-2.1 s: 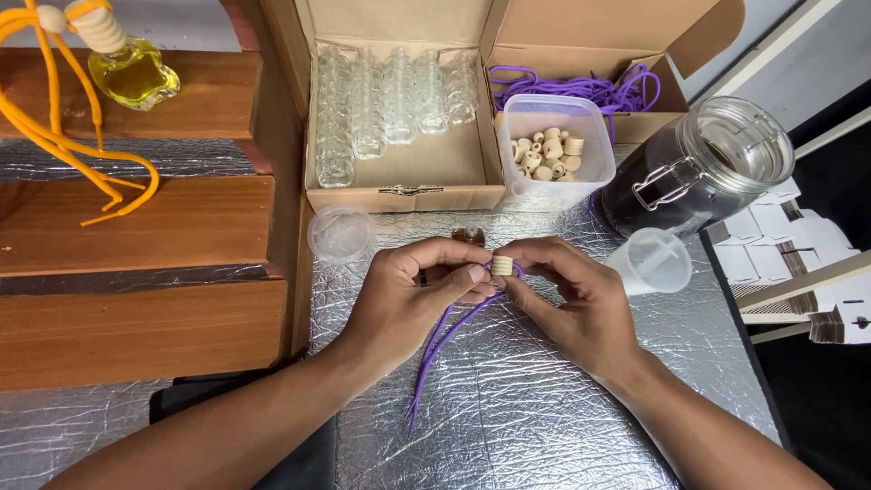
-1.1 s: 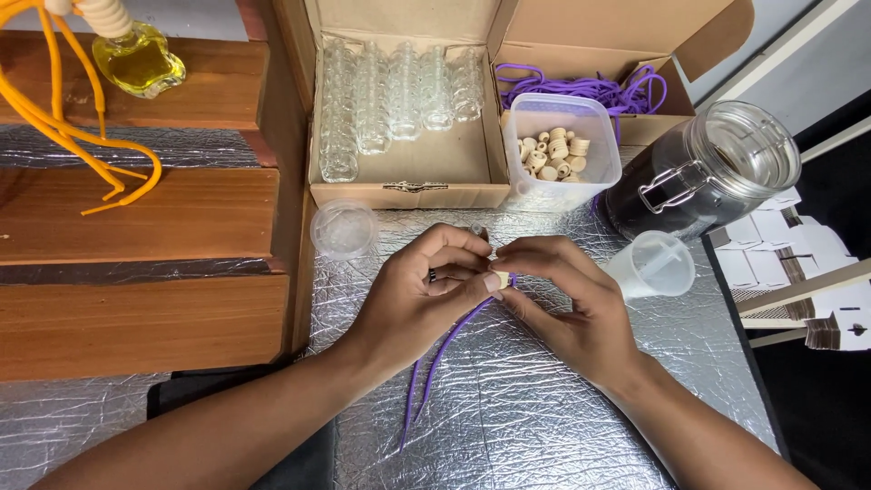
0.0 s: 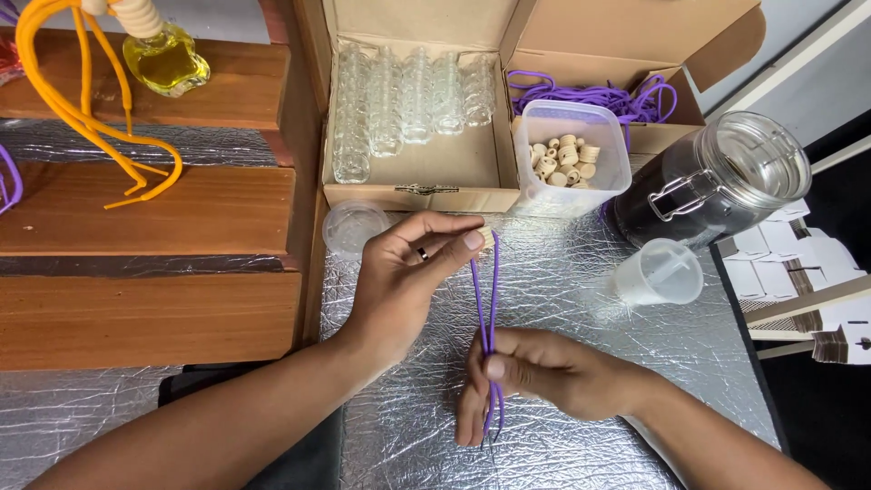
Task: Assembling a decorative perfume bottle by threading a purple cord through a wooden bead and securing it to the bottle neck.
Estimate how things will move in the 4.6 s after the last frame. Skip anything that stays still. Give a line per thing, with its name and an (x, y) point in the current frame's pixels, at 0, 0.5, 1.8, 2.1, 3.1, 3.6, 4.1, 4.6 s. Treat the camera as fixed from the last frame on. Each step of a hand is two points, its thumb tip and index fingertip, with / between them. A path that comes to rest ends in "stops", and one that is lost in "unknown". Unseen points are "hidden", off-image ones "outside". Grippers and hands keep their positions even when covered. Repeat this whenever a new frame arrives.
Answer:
purple cord: (487, 324) (480, 328) (533, 351) (531, 337) (514, 364) (506, 316) (531, 273) (502, 306)
ribbed wooden bottle cap: (485, 240) (480, 222) (505, 303) (499, 295) (504, 278) (494, 265) stops
left hand: (478, 247)/(478, 228) (474, 233)/(474, 205) (500, 317)/(516, 302) (497, 306)/(510, 293) (513, 310)/(521, 298) (509, 427)/(528, 430) (527, 339)/(527, 337) (498, 275)/(509, 275)
right hand: (485, 372)/(485, 402) (471, 424)/(447, 420) (545, 366)/(546, 385) (555, 337)/(543, 326) (531, 406)/(511, 410) (575, 305)/(563, 282) (578, 274)/(574, 257) (547, 284)/(542, 278)

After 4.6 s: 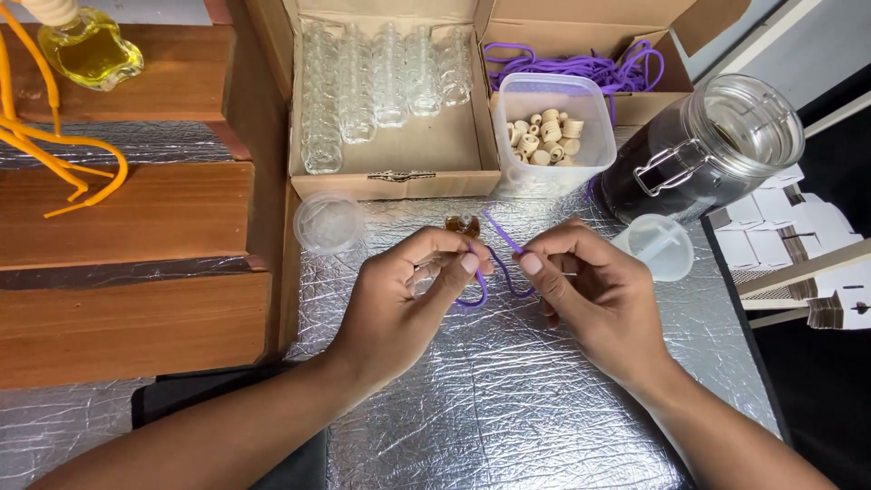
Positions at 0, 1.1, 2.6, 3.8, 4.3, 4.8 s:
purple cord: (482, 294) (497, 316) (482, 321) (481, 318) (478, 328) (474, 329)
left hand: (473, 263)/(486, 261) (498, 305)/(501, 304) (490, 291)/(502, 293) (488, 287)/(503, 292) (491, 295)/(500, 300) (488, 292)/(496, 291)
right hand: (528, 268)/(523, 262) (508, 293)/(499, 270) (523, 273)/(516, 265) (535, 268)/(520, 247) (515, 284)/(512, 275) (534, 268)/(533, 264)

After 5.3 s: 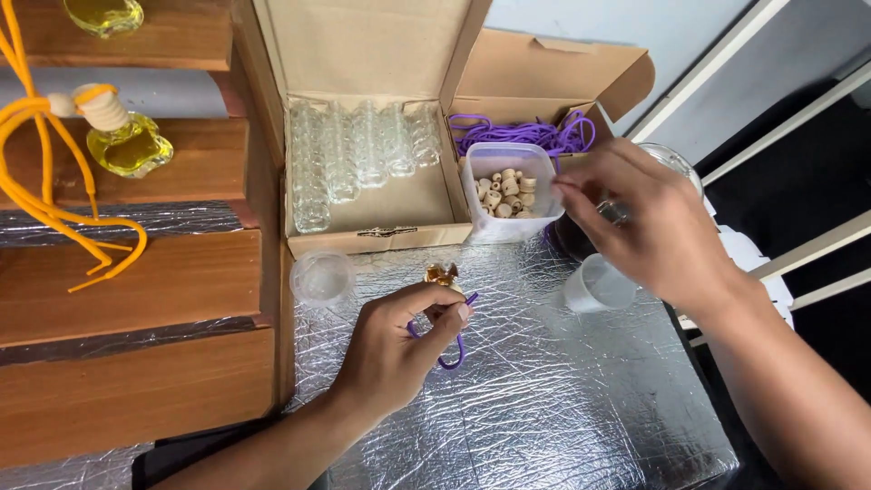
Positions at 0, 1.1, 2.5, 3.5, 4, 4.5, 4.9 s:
purple cord: (457, 351) (452, 339) (461, 331) (458, 336) (458, 336) (450, 336) (443, 350)
small round wooden bead: hidden (495, 247) (491, 295) (481, 302) (480, 301) stops
right hand: (558, 199)/(557, 192) (516, 253)/(502, 234) (501, 301)/(480, 293) (484, 327)/(483, 294) (482, 326)/(484, 294) (493, 309)/(483, 288) (495, 303)/(481, 288)

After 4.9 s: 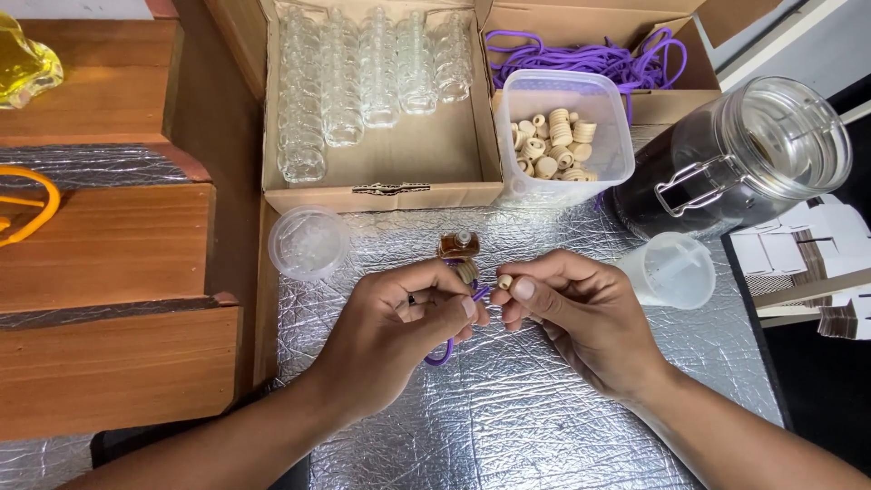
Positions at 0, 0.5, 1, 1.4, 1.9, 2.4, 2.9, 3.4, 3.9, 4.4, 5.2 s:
purple cord: (445, 354) (426, 328) (424, 325) (425, 331) (429, 333) (496, 309) (503, 306) (479, 362) (486, 320) (495, 346) (526, 367)
ribbed wooden bottle cap: (465, 271) (465, 271) (465, 271) (465, 271) (465, 271) (465, 271) (465, 271) (465, 271) (465, 271) (465, 271) (540, 252)
small round wooden bead: (504, 282) (491, 299) (484, 301) (488, 313) (488, 314) (488, 315) (487, 316) (476, 312) (495, 320) (499, 322) (526, 277)
left hand: (472, 308)/(477, 325) (478, 317)/(480, 338) (477, 317)/(476, 335) (480, 326)/(477, 339) (489, 327)/(490, 317) (484, 333)/(487, 320) (454, 322)/(446, 381) (494, 332)/(511, 361) (502, 374)/(509, 375) (499, 379)/(512, 377) (524, 463)/(496, 484)
right hand: (520, 295)/(503, 273) (504, 318)/(494, 293) (509, 308)/(499, 294) (505, 313)/(498, 311) (502, 314)/(493, 314) (545, 284)/(537, 281) (589, 288)/(590, 283) (479, 432)/(486, 434) (517, 333)/(497, 351) (511, 340)/(483, 331) (532, 296)/(510, 280)

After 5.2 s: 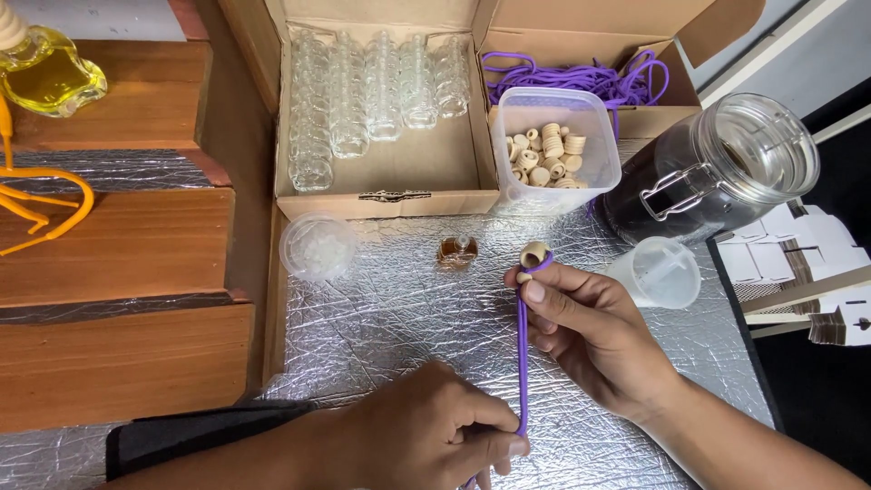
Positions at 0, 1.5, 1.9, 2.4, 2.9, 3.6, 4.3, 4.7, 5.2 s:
purple cord: (523, 361) (518, 366) (505, 368) (500, 369) (504, 346) (493, 333) (501, 326) (510, 339) (508, 350)
ribbed wooden bottle cap: (535, 255) (474, 279) (510, 257) (497, 275) (510, 271) (510, 281) (521, 273) (520, 267) (513, 270)
small round wooden bead: (523, 278) (491, 301) (511, 287) (501, 303) (513, 293) (507, 301) (513, 290) stops
left hand: (522, 450)/(495, 472) (468, 292)/(483, 273) (510, 351)/(510, 338) (499, 346)/(501, 348) (502, 362)/(499, 364) (499, 349)/(495, 347) (503, 349)/(503, 353) (498, 345)/(501, 355) (506, 342)/(509, 343)
right hand: (528, 295)/(507, 281) (501, 322)/(492, 318) (521, 311)/(508, 305) (513, 324)/(497, 311) (522, 307)/(509, 308) (514, 321)/(502, 303) (521, 311)/(511, 292) (527, 303)/(516, 290) (520, 311)/(507, 301)

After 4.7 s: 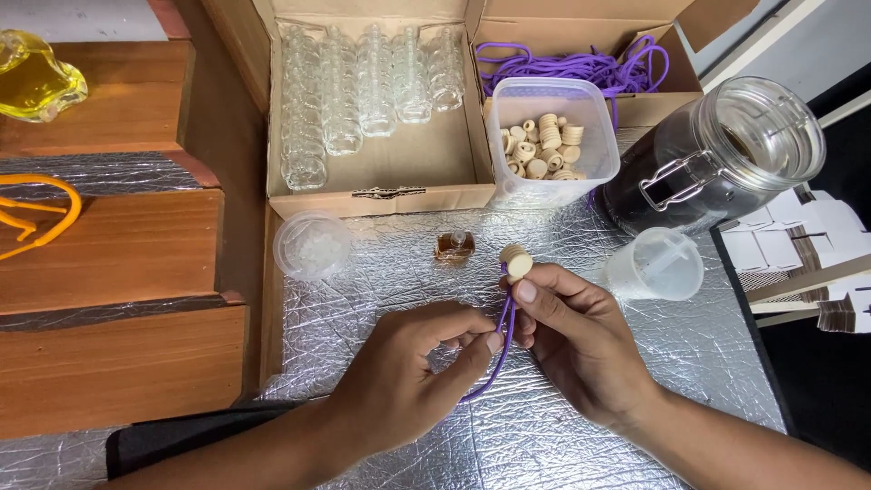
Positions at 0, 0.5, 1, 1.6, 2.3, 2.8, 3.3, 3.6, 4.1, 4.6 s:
purple cord: (506, 335) (504, 345) (490, 329) (498, 324) (504, 336) (486, 363) (489, 317) (471, 352) (498, 318) (464, 369)
ribbed wooden bottle cap: (516, 261) (508, 264) (509, 269) (517, 262) (515, 263) (511, 274) (507, 280) (506, 278) (517, 271) (500, 276)
left hand: (493, 341)/(497, 351) (501, 338)/(505, 338) (501, 344)/(488, 355) (505, 348)/(508, 348) (497, 347)/(500, 365) (506, 342)/(498, 347) (495, 341)/(489, 358) (501, 343)/(505, 357) (500, 337)/(502, 360) (494, 326)/(516, 339)
right hand: (524, 297)/(512, 284) (517, 305)/(504, 296) (511, 312)/(497, 300) (515, 300)/(506, 298) (517, 298)/(505, 294) (510, 313)/(500, 292) (504, 317)/(493, 301) (507, 314)/(496, 306) (513, 310)/(499, 296) (513, 287)/(480, 257)

